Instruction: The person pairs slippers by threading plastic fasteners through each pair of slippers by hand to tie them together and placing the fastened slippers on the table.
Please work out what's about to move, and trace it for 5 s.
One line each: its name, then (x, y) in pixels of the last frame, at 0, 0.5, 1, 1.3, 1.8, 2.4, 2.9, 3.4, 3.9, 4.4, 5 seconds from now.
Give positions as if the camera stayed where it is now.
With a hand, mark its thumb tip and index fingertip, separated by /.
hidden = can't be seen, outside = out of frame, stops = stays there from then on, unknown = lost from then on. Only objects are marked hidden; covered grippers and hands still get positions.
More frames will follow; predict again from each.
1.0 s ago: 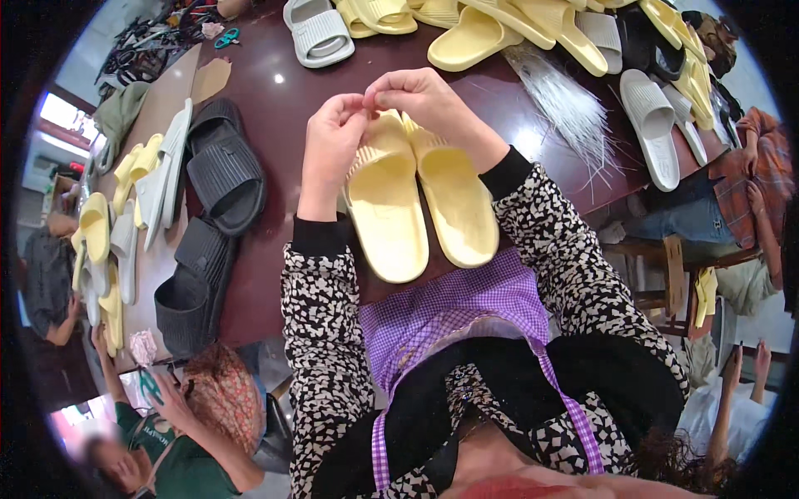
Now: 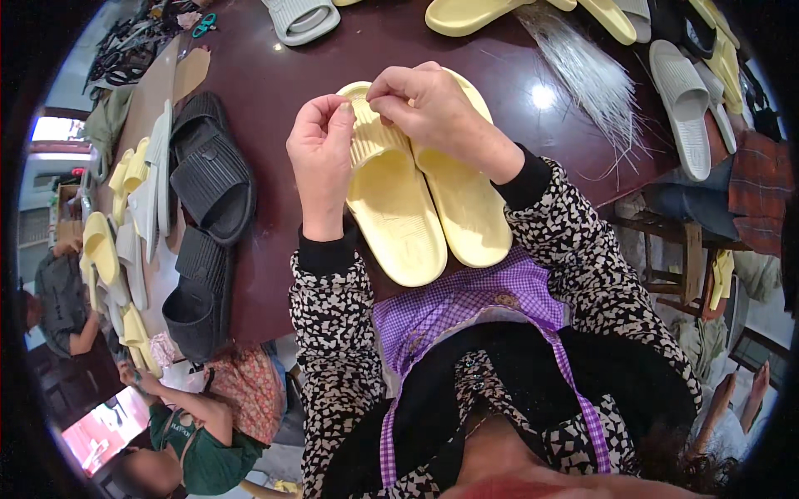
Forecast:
thin plastic fastener: (360, 101) (356, 103) (357, 109) (361, 109) (359, 110) (358, 109) (355, 110) (355, 109) (359, 108) (360, 111) (366, 126)
right hand: (380, 98)/(377, 99) (377, 103)/(372, 104) (377, 105)/(371, 107) (377, 104)/(372, 105) (377, 105)/(377, 108) (373, 109)/(376, 110) (373, 112)/(374, 114) (374, 111)/(373, 113) (376, 110)/(376, 113) (375, 113)/(375, 116) (381, 123)/(378, 126)

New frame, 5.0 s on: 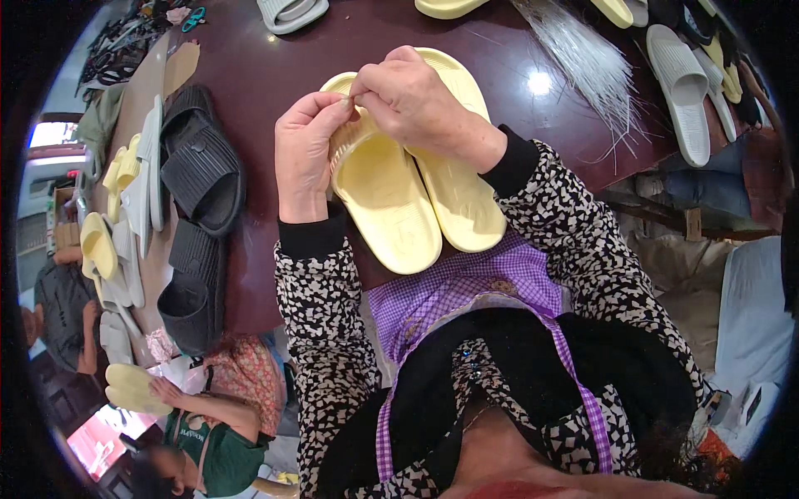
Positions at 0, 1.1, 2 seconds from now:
pair of yellow slippers: (415, 171) (388, 146) hidden
left hand: (343, 102)/(345, 98) (279, 104)/(277, 96) (258, 122)/(257, 115)
right hand: (366, 96)/(362, 99) (385, 139)/(397, 136) unknown

